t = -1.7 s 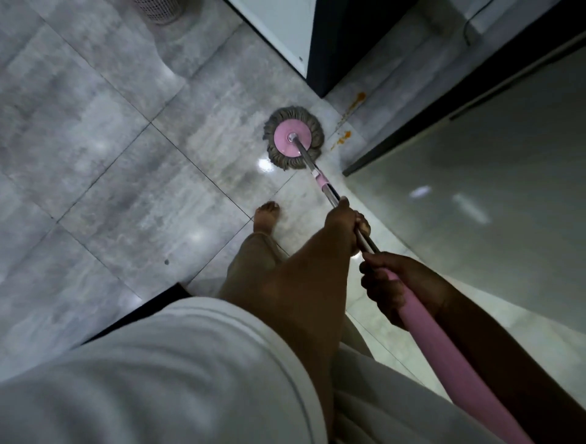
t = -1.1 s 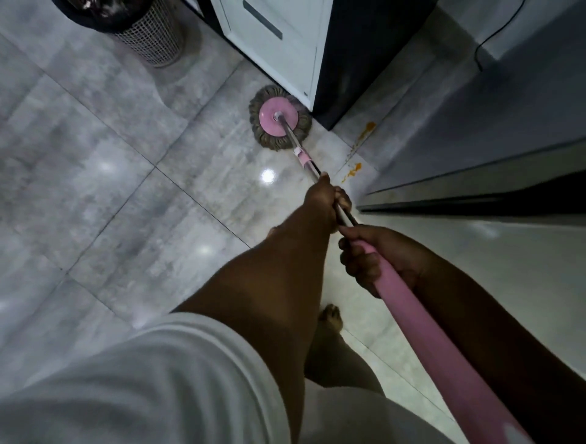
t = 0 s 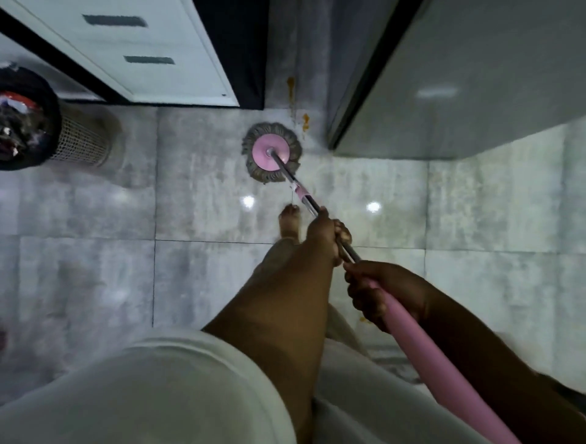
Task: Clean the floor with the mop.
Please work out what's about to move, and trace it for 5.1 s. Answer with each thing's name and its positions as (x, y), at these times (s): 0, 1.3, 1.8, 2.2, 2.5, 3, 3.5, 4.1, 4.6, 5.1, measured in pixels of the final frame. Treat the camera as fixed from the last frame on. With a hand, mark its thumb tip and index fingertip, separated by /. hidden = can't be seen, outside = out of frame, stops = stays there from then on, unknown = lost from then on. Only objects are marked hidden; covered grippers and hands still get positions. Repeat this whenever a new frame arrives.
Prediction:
pink spin mop: (311, 205) (302, 51) (328, 175) (292, 219) (233, 159) (214, 121) (318, 182) (215, 227) (252, 246) (381, 258)
left hand: (334, 210)/(336, 225) (319, 72)/(318, 81) (346, 191)/(346, 207) (311, 218)/(313, 233) (256, 165)/(260, 177) (234, 129)/(242, 137) (332, 174)/(346, 179) (227, 206)/(240, 207) (258, 222)/(274, 222) (369, 230)/(388, 228)
right hand: (344, 275)/(359, 284) (307, 85)/(314, 95) (338, 241)/(351, 255) (312, 283)/(328, 297) (260, 206)/(274, 209) (245, 155)/(262, 152) (387, 199)/(409, 194) (270, 231)/(276, 224) (312, 238)/(323, 231) (472, 240)/(487, 232)

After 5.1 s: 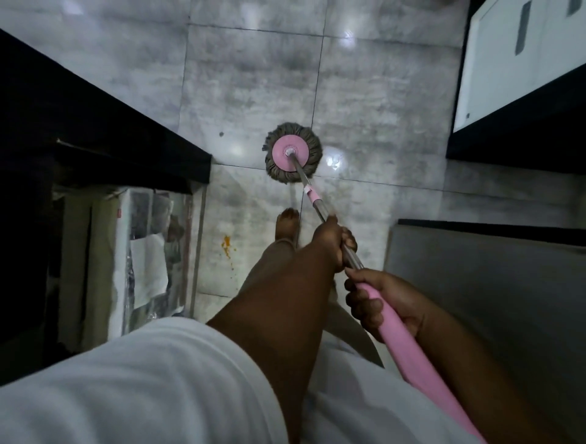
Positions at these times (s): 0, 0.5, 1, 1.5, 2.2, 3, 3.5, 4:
pink spin mop: (321, 210) (261, 80) (227, 76) (265, 227) (192, 149) (257, 315) (260, 331) (245, 252)
left hand: (340, 214)/(344, 228) (280, 87)/(282, 96) (247, 80)/(250, 94) (290, 228)/(292, 244) (218, 148)/(220, 162) (285, 300)/(282, 320) (287, 314)/(284, 338) (270, 237)/(269, 256)
right hand: (345, 277)/(353, 289) (275, 110)/(285, 118) (240, 113)/(253, 117) (284, 297)/(293, 307) (199, 191)/(211, 198) (262, 396)/(272, 410) (262, 410)/(266, 428) (248, 303)/(253, 314)

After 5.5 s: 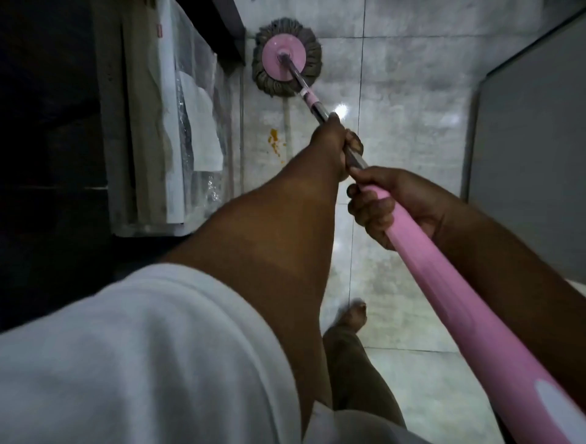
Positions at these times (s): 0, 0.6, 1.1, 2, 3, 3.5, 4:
pink spin mop: (320, 113) (304, 212) (339, 393) (313, 224) outside (363, 334) outside
left hand: (337, 112)/(344, 129) (325, 200)/(331, 224) (353, 358)/(359, 389) (332, 209)/(335, 233) (377, 420)/outside (375, 303)/(378, 330) (362, 417)/outside
right hand: (345, 171)/(360, 185) (325, 299)/(341, 316) outside (333, 297)/(350, 321) outside (375, 412)/(380, 435) outside

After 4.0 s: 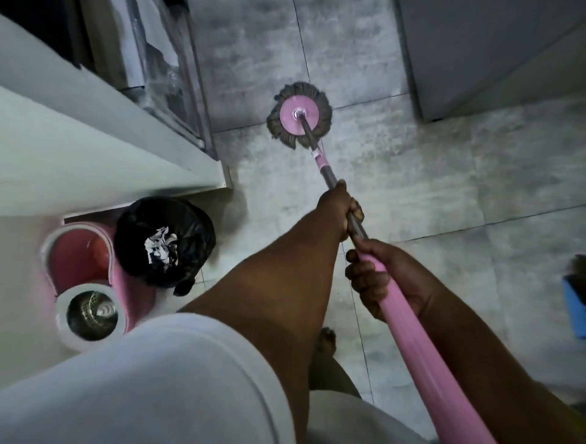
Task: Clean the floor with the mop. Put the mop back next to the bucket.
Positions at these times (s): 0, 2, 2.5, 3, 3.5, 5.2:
pink spin mop: (330, 177) outside (281, 322) (235, 286) outside outside
left hand: (347, 190)/(354, 208) (319, 430)/outside (305, 306)/(301, 333) (260, 279)/(256, 298) outside (386, 417)/(399, 392)
right hand: (352, 251)/(358, 269) outside (267, 417)/(275, 438) (218, 363)/(220, 405) outside outside

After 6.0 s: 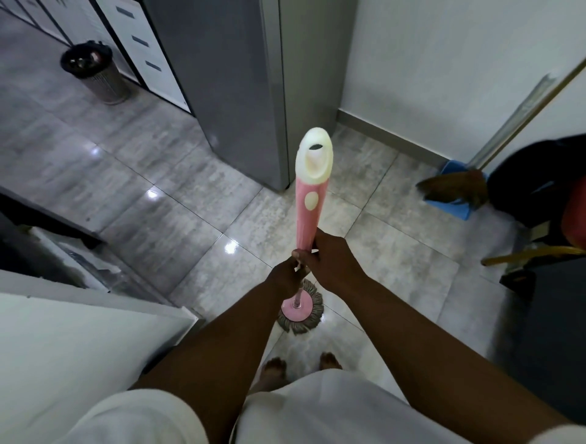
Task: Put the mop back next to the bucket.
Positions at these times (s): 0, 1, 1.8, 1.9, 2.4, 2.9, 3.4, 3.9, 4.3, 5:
pink spin mop: (305, 244) (288, 196) (145, 214) (118, 228) (21, 271) outside outside hidden hidden outside
left hand: (304, 267)/(301, 259) (290, 164)/(294, 163) (171, 170)/(174, 161) (150, 181)/(151, 169) (42, 217)/(39, 207) outside outside unknown
right hand: (294, 251)/(301, 244) (289, 220)/(291, 194) (195, 234)/(188, 220) (181, 241)/(173, 227) (116, 273)/(93, 263) outside/(31, 443) outside outside outside outside

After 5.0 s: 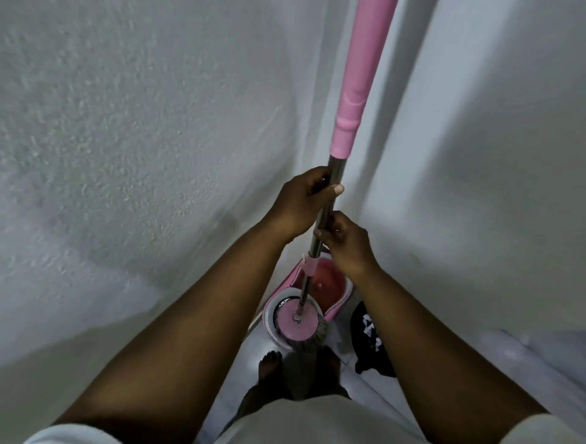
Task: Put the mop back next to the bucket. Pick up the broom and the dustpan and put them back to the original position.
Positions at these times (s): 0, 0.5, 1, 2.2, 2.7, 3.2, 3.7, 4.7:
pink spin mop: (326, 209) (326, 193) (326, 196) (348, 243) hidden hidden hidden hidden
left hand: (339, 186)/(340, 182) (336, 179)/(338, 174) (337, 185)/(337, 172) outside outside unknown
right hand: (316, 231)/(317, 223) (316, 221)/(317, 216) (318, 219)/(325, 211) outside outside unknown

